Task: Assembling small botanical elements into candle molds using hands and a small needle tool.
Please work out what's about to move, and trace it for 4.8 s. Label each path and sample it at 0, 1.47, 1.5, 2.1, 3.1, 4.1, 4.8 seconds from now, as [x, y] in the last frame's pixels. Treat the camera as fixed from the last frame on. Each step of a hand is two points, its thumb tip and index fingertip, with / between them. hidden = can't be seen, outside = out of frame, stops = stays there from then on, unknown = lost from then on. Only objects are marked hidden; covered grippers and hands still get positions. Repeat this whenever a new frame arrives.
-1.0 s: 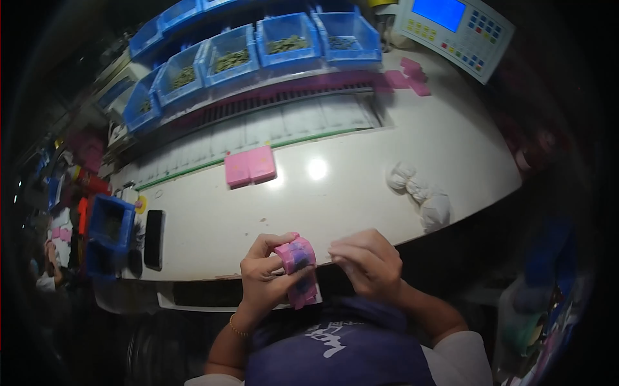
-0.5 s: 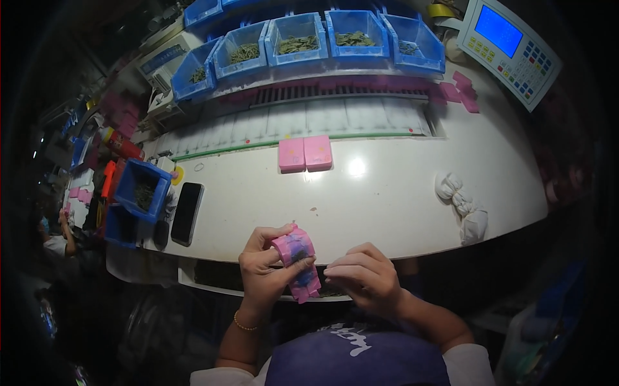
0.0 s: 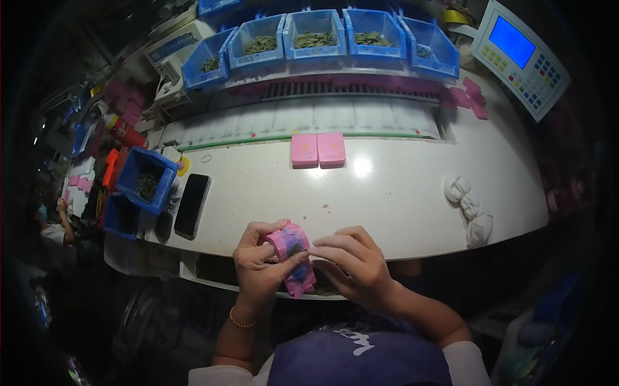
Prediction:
pink flexible mold with blue patches: [294, 258] [291, 257] [293, 256] [340, 232] [367, 262] [370, 269] [375, 278]
left hand: [304, 255]/[297, 241] [300, 247]/[293, 237] [301, 247]/[294, 237] [328, 246]/[317, 224] [378, 274]/[375, 257] [369, 282]/[376, 265] [376, 299]/[382, 279]
right hand: [322, 264]/[317, 249] [333, 287]/[331, 277] [330, 288]/[328, 277] [363, 245]/[360, 226] [373, 219]/[368, 211] [369, 322]/[400, 304] [413, 279]/[404, 288]

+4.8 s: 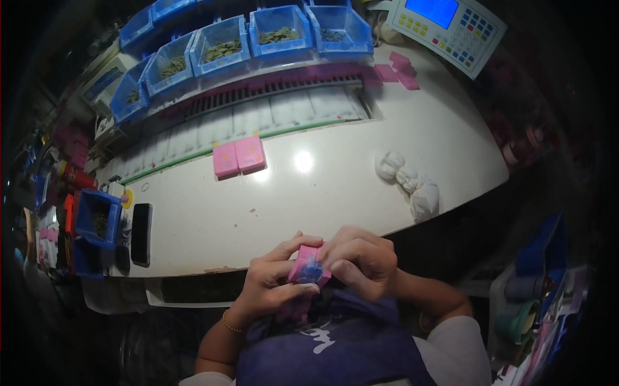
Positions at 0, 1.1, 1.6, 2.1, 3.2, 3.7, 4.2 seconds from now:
right hand: [337, 271]/[334, 280] [323, 283]/[323, 267] [320, 278]/[319, 262] [324, 289]/[324, 274] [324, 277]/[325, 270] [322, 276]/[324, 269] [320, 277]/[322, 265]

